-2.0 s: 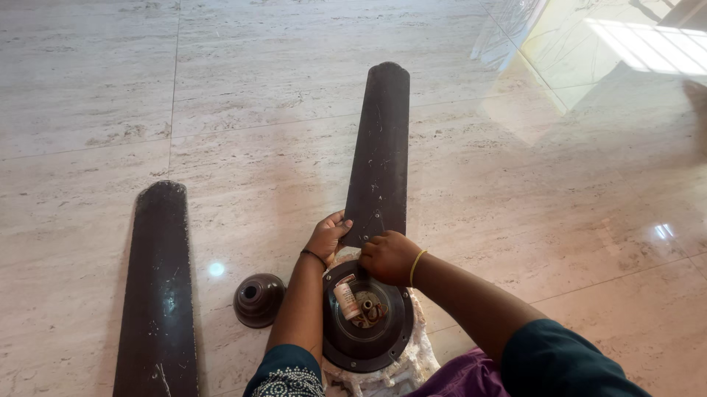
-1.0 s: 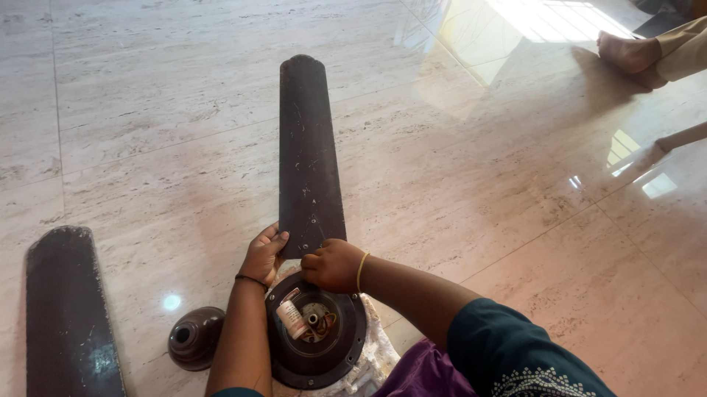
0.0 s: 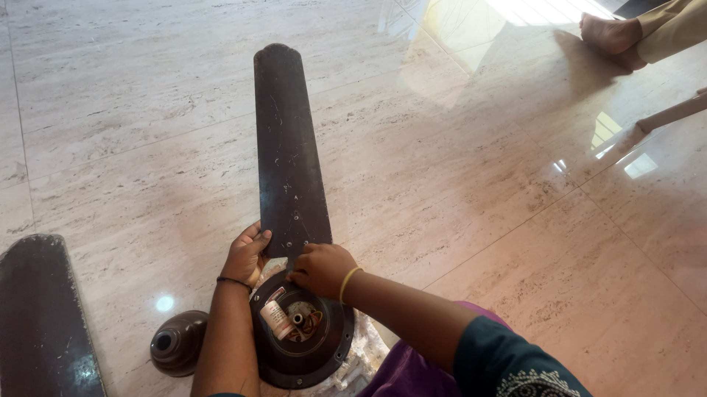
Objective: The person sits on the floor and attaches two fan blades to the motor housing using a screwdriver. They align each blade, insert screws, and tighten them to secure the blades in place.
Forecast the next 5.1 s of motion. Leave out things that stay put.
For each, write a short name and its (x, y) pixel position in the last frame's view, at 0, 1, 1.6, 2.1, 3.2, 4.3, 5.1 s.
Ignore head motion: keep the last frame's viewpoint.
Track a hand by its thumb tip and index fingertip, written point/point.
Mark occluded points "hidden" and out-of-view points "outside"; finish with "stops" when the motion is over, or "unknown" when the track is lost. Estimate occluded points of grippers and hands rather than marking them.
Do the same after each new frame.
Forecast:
black-handled screwdriver: hidden hidden hidden outside hidden (308, 344) (304, 315)
dark brown fan blade: (288, 152) (282, 179) stops
left hand: (269, 231)/(273, 220) (263, 239)/(266, 234) (248, 231)/(241, 223) (182, 323)/(176, 321) outside/(239, 392) (321, 355)/(319, 354) (302, 334)/(314, 342)
right hand: (289, 278)/(303, 275) (326, 303)/(342, 279) (329, 294)/(342, 274) (331, 293)/(343, 273) (342, 307)/(339, 289) (321, 332)/(328, 332) (321, 300)/(327, 298)

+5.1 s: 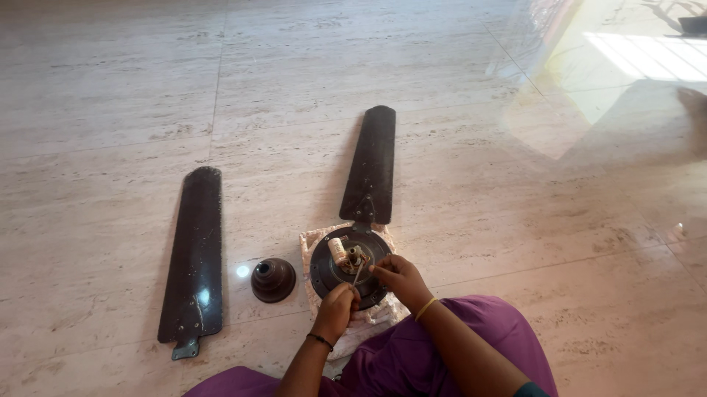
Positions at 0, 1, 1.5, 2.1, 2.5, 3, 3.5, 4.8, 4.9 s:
black-handled screwdriver: (356, 280) (386, 253) (371, 225) (362, 226) (364, 225) (368, 228) (367, 225) (359, 226) (361, 226)
left hand: (350, 290)/(358, 301) (371, 291)/(352, 259) (284, 271)/(283, 265) (300, 272)/(299, 266) (304, 271)/(303, 265) (302, 271)/(303, 266) (307, 273)/(308, 269) stops
right hand: (372, 268)/(377, 270) (394, 242)/(399, 225) (361, 225)/(372, 218) (361, 225)/(361, 216) (363, 224)/(359, 214) (365, 224)/(363, 214) (370, 220)/(365, 211) (361, 220)/(361, 199) (359, 222)/(359, 202)

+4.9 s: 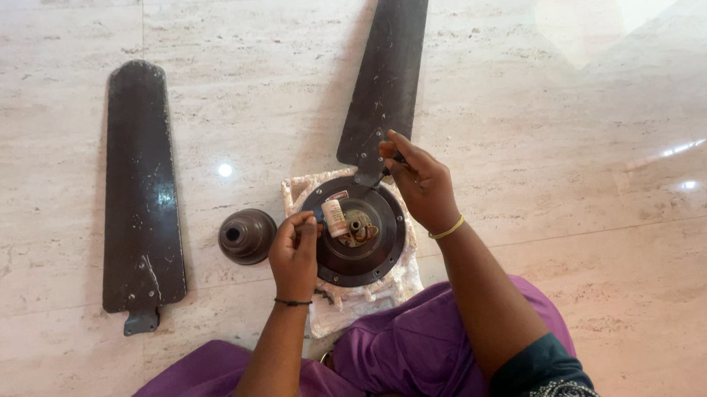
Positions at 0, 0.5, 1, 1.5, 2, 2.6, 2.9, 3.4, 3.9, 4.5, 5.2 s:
black-handled screwdriver: (389, 168) (386, 169) (384, 169) (380, 174) (386, 171) (392, 176) (394, 178) (390, 178) (409, 177) (394, 166) (414, 212)
round fan motor housing: (352, 230) (352, 230) (350, 231) (350, 231) (350, 231) (352, 232) (352, 232) (352, 233) (355, 229) (355, 208) (339, 211)
left hand: (313, 221)/(314, 214) (312, 221)/(313, 215) (311, 221)/(312, 215) (312, 221)/(313, 215) (312, 222)/(313, 216) (316, 221)/(314, 214) (354, 238)/(326, 207) (356, 240)/(329, 207) (358, 237)/(330, 206) (360, 213)/(325, 173) (348, 227)/(301, 170)
right hand: (388, 163)/(391, 131) (380, 164)/(386, 136) (379, 169)/(384, 151) (375, 176)/(373, 158) (377, 171)/(392, 159) (388, 174)/(395, 162) (395, 179)/(398, 172) (382, 175)/(402, 171) (405, 179)/(416, 171) (393, 171)/(398, 161) (422, 204)/(423, 203)

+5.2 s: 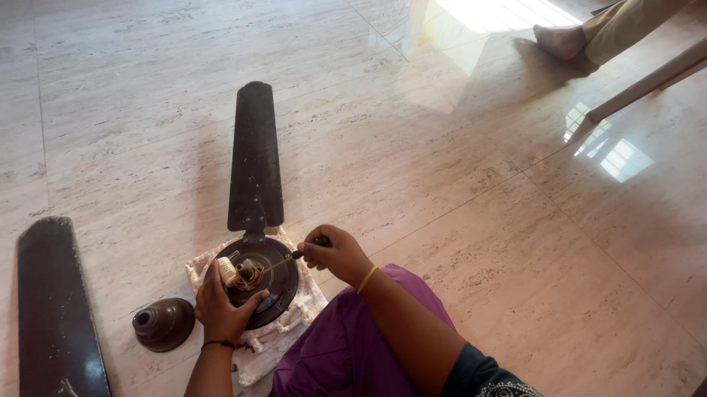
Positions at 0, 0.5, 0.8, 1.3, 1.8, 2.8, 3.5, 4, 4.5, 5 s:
black-handled screwdriver: (299, 254) (303, 230) (303, 228) (304, 224) (298, 231) (298, 236) (293, 235) (290, 240) (289, 243) (306, 277)
round fan motor housing: (252, 280) (258, 279) (258, 279) (263, 282) (259, 284) (257, 289) (260, 286) stops
left hand: (268, 294)/(214, 260) (260, 318)/(222, 278) (260, 310)/(219, 279) (252, 293)/(223, 262) (250, 293)/(222, 265) (247, 296)/(222, 272) (256, 302)/(226, 276) (261, 305)/(230, 277) (263, 307)/(231, 277) (271, 317)/(232, 276)
right hand: (300, 245)/(307, 246) (297, 228)/(305, 229) (300, 228)/(306, 225) (303, 222)/(307, 220) (298, 229)/(303, 228) (298, 234)/(302, 233) (299, 241)/(302, 227) (301, 244)/(295, 238) (300, 246)/(293, 241) (313, 274)/(308, 269)

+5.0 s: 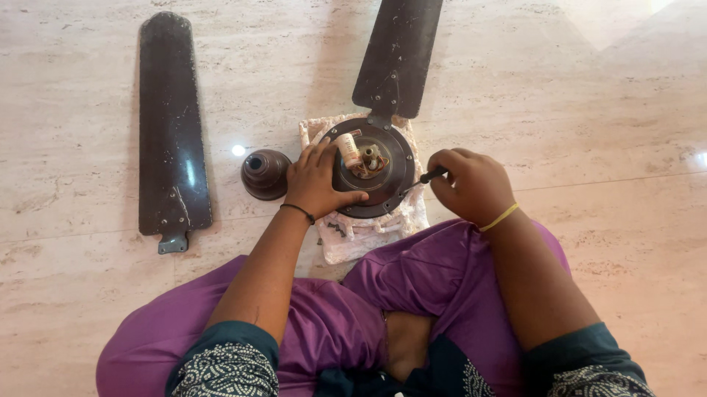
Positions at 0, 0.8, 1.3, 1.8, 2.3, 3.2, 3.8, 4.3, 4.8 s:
black-handled screwdriver: (428, 176) (452, 151) hidden hidden hidden (425, 140) (474, 196) (471, 185) (579, 236)
dark brown fan blade: (401, 40) (401, 40) (401, 40) (380, 38) (358, 36) (368, 16) stops
scratched dark brown fan blade: (171, 125) (171, 125) (171, 125) (171, 125) (171, 125) (171, 125) (171, 125) (113, 171) (589, 64)
round fan motor housing: (366, 167) (360, 162) (360, 162) (353, 158) (344, 142) (351, 130) stops
white foam packing base: (363, 187) (363, 187) (360, 183) (354, 175) (350, 158) (342, 134) stops
left hand: (367, 201)/(335, 143) (346, 239)/(325, 179) (351, 253)/(322, 181) (351, 249)/(319, 178) (350, 237)/(310, 170) (370, 252)/(319, 180) (188, 206)/(102, 198) (184, 201)/(114, 189) (397, 199)/(386, 130)
right hand: (437, 176)/(434, 168) (428, 164)/(442, 135) (401, 244)/(424, 166) (385, 226)/(420, 154) (383, 202)/(413, 134) (402, 180)/(426, 108) (442, 193)/(458, 165) (443, 182)/(457, 157) (636, 186)/(605, 175)

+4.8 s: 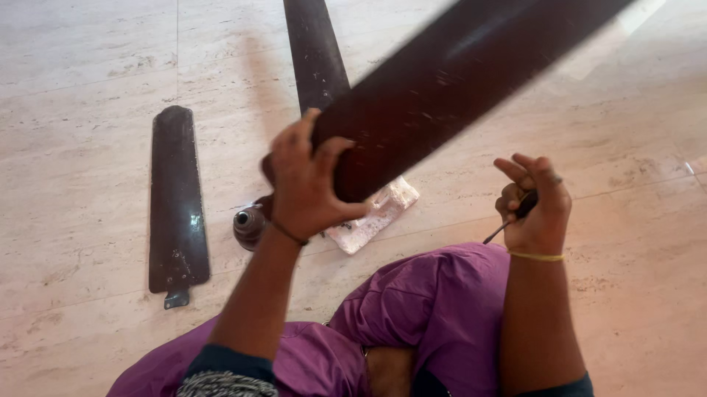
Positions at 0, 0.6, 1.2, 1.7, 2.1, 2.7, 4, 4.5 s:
black-handled screwdriver: (516, 214) (556, 237) (532, 252) (535, 260) (530, 253) (459, 213) (390, 209) (391, 214)
scratched dark brown fan blade: (453, 75) (552, 190) (497, 200) (498, 210) (497, 209) (494, 208) (486, 216) (495, 221)
small dark screw: (319, 233) (319, 233) (319, 233) (319, 233) (319, 233) (319, 233) (304, 232) (352, 228)
left hand: (366, 202)/(344, 143) (401, 207)/(376, 196) (392, 201)/(386, 193) (382, 197)/(389, 200) (385, 198)/(391, 204) (386, 200)/(392, 204) (310, 235)/(308, 230) (366, 228)/(364, 219)
right hand: (541, 163)/(521, 162) (583, 204)/(581, 213) (537, 223)/(540, 232) (528, 241)/(522, 248) (531, 240)/(517, 246) (437, 223)/(451, 208) (404, 216)/(393, 187) (406, 220)/(394, 188)

